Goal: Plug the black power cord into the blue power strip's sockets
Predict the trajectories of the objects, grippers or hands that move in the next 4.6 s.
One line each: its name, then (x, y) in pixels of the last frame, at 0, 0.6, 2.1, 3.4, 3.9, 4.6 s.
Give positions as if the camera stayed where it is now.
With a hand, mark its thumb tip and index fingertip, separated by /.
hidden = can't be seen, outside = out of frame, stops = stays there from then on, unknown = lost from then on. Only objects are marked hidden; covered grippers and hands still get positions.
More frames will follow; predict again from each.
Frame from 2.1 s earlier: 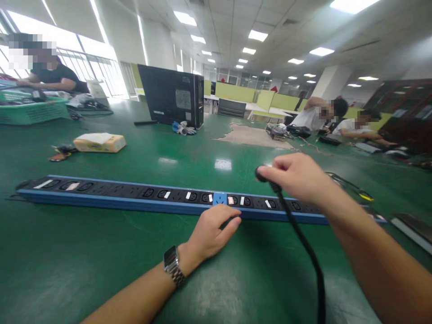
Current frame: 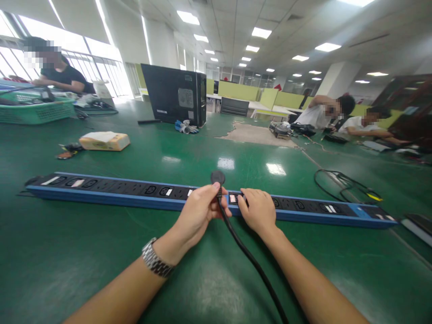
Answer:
black power cord: (241, 245) (170, 262) (225, 257) (237, 252) (238, 250) (272, 248)
left hand: (222, 185)/(225, 194) (179, 185)/(173, 201) (222, 196)/(221, 211) (228, 195)/(221, 215) (229, 192)/(228, 207) (249, 226)/(243, 233)
right hand: (240, 197)/(241, 192) (241, 196)/(240, 192) (241, 196)/(240, 192) (241, 197)/(241, 191) (241, 197)/(240, 191) (253, 197)/(248, 191)

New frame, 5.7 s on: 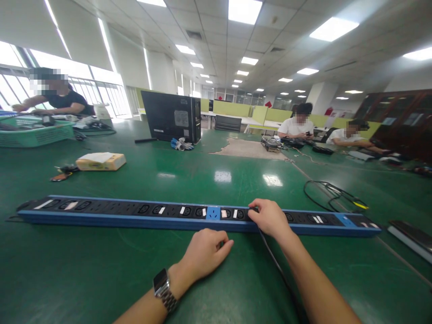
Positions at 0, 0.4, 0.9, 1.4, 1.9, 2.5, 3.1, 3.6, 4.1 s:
black power cord: (274, 260) (273, 260) (317, 254) (338, 262) (348, 261) (341, 266) stops
left hand: (232, 242)/(223, 253) (233, 221)/(230, 225) (238, 213)/(237, 207) (238, 213)/(237, 207) (238, 213)/(238, 207) (238, 212)/(237, 206) (248, 218)/(247, 223) (251, 225)/(251, 213) (252, 225)/(252, 212)
right hand: (252, 210)/(249, 209) (250, 212)/(249, 209) (291, 197)/(289, 193) (303, 213)/(300, 210) (306, 213)/(301, 210) (302, 213)/(299, 210) stops

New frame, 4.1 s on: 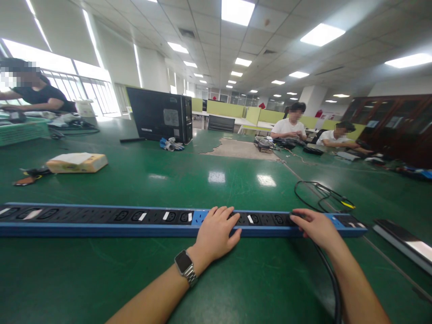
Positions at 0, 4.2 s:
right hand: (291, 216)/(291, 214) (324, 211)/(333, 218)

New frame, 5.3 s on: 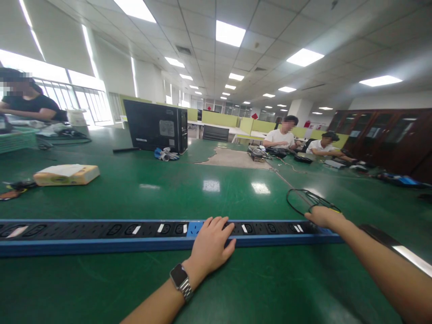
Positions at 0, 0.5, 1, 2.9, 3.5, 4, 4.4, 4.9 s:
black power cord: hidden (327, 265) hidden hidden (361, 298) (364, 321) (363, 323) (325, 262)

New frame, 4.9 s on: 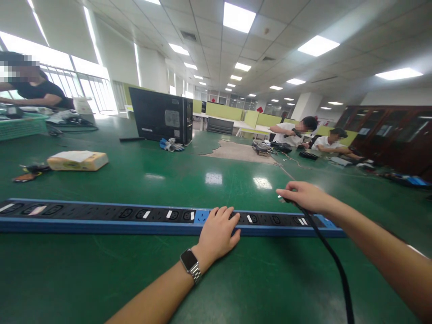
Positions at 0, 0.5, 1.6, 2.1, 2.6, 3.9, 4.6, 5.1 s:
black power cord: (331, 252) (285, 257) hidden (270, 263) (272, 265) (210, 267) (211, 271) (210, 266)
left hand: (240, 230)/(241, 216) (238, 229)/(236, 220) (235, 226)/(236, 223) (248, 238)/(250, 229) (260, 240)/(259, 222) (207, 216)/(201, 213) (210, 219)/(208, 208) (211, 219)/(207, 206)
right hand: (277, 191)/(285, 199) (237, 207)/(245, 213) unknown

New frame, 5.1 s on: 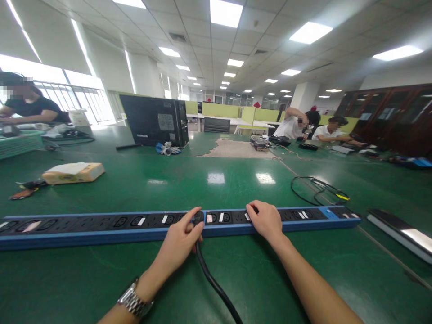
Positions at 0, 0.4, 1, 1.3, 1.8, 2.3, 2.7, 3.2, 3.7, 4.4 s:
black power cord: (206, 271) (206, 271) (205, 270) (205, 269) (204, 269) (205, 269) (204, 269) (204, 267) (204, 265) (135, 261)
left hand: (205, 223)/(202, 209) (204, 219)/(200, 208) (203, 220)/(200, 209) (203, 221)/(200, 209) (203, 220)/(200, 209) (203, 220)/(200, 209) (204, 220)/(200, 208) (202, 218)/(198, 205) (195, 214)/(192, 203) (116, 195)/(112, 186)
right hand: (249, 205)/(249, 210) (315, 196)/(286, 206) (362, 207)/(321, 211) (361, 207)/(320, 211) (367, 209)/(326, 212) (363, 208)/(323, 211) (355, 208)/(317, 211) (377, 213)/(334, 212) (374, 212)/(330, 210) (278, 199)/(282, 210)

